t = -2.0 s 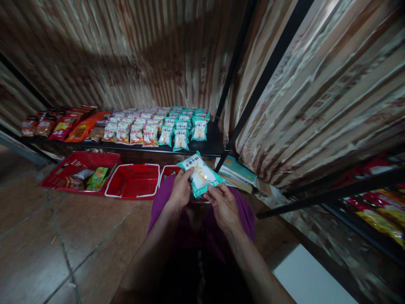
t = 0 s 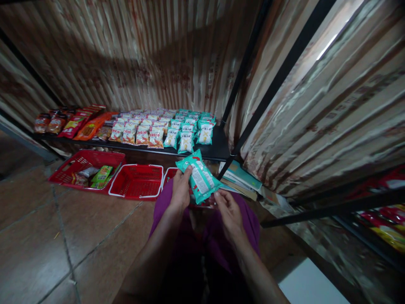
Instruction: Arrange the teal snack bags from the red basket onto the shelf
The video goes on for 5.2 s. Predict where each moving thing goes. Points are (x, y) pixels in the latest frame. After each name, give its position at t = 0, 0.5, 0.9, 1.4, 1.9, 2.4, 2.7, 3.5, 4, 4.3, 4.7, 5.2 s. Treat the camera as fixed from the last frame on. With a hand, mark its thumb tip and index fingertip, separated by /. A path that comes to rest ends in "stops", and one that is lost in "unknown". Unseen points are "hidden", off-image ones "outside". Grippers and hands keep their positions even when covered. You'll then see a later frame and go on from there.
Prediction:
teal snack bag: (199, 177) (202, 179) (206, 178) (207, 178) (206, 179) (205, 180) (210, 177) (222, 176) (218, 176) (220, 164) (219, 142) (211, 137)
left hand: (193, 166)/(192, 168) (194, 169)/(193, 170) (200, 171)/(197, 169) (207, 176)/(198, 169) (206, 177)/(197, 170) (208, 179)/(199, 171) (202, 175)/(202, 172) (212, 184)/(208, 180) (210, 180)/(205, 180) (212, 170)/(208, 169) (209, 151)/(207, 147) (206, 148)/(204, 142)
right hand: (215, 193)/(215, 192) (216, 194)/(217, 192) (220, 191)/(223, 194) (220, 191)/(223, 194) (221, 193)/(237, 179) (219, 199)/(213, 183) (213, 197)/(217, 179) (229, 186)/(226, 183) (222, 184)/(221, 179) (222, 174)/(223, 170) (219, 152)/(219, 150) unknown

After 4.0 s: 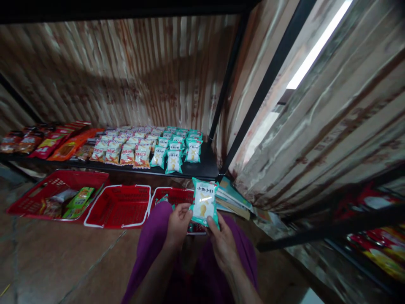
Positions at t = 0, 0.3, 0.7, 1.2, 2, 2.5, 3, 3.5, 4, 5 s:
teal snack bag: (204, 202) (207, 188) (205, 162) (198, 156) (196, 158) (195, 157) (195, 157) stops
left hand: (196, 208)/(191, 206) (198, 195)/(194, 193) (195, 171)/(193, 166) (193, 167)/(191, 160) (194, 168)/(189, 158) (192, 166)/(189, 155) (190, 167)/(190, 155) (189, 165)/(190, 152) (188, 164)/(189, 153) (173, 166)/(176, 155)
right hand: (209, 213)/(208, 204) (209, 199)/(211, 192) (205, 172)/(206, 168) unknown

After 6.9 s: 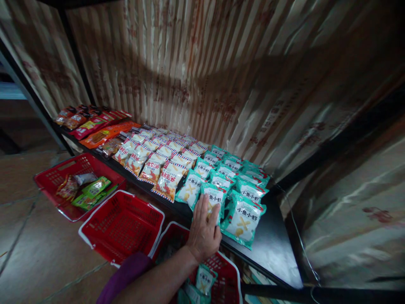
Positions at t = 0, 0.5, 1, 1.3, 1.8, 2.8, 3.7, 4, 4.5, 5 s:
teal snack bag: (244, 220) (244, 220) (241, 218) (243, 219) (239, 214) (240, 206) stops
left hand: (213, 226)/(219, 204) (211, 225)/(212, 201) (206, 220)/(218, 202) (206, 220)/(217, 201) (204, 219)/(210, 197) (172, 197)/(166, 182) (173, 184)/(168, 173) (181, 186)/(172, 173) (192, 193)/(173, 174) (190, 192)/(177, 175)

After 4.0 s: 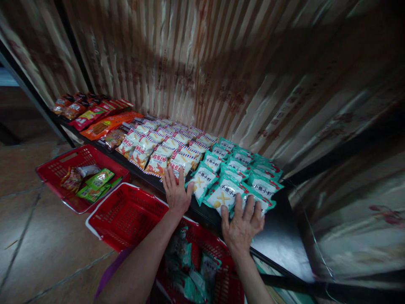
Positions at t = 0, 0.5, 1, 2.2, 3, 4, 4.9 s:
teal snack bag: (256, 203) (255, 204) (256, 204) (249, 204) stops
left hand: (191, 182)/(181, 168) (202, 190)/(182, 169) (200, 188)/(186, 170) (200, 187)/(189, 171) (197, 187)/(186, 171) (196, 187)/(188, 172) (193, 187)/(184, 171)
right hand: (223, 206)/(238, 195) (222, 205)/(238, 193) (222, 206)/(237, 194) (222, 205)/(236, 193) (216, 207)/(236, 195) (216, 204)/(230, 191) (217, 209)/(232, 196)

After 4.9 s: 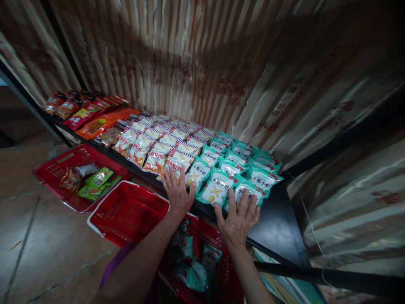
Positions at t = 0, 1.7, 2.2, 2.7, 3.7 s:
teal snack bag: (246, 197) (237, 201) (237, 201) (237, 201) (241, 198)
right hand: (216, 203)/(231, 190) outside/(210, 296) unknown

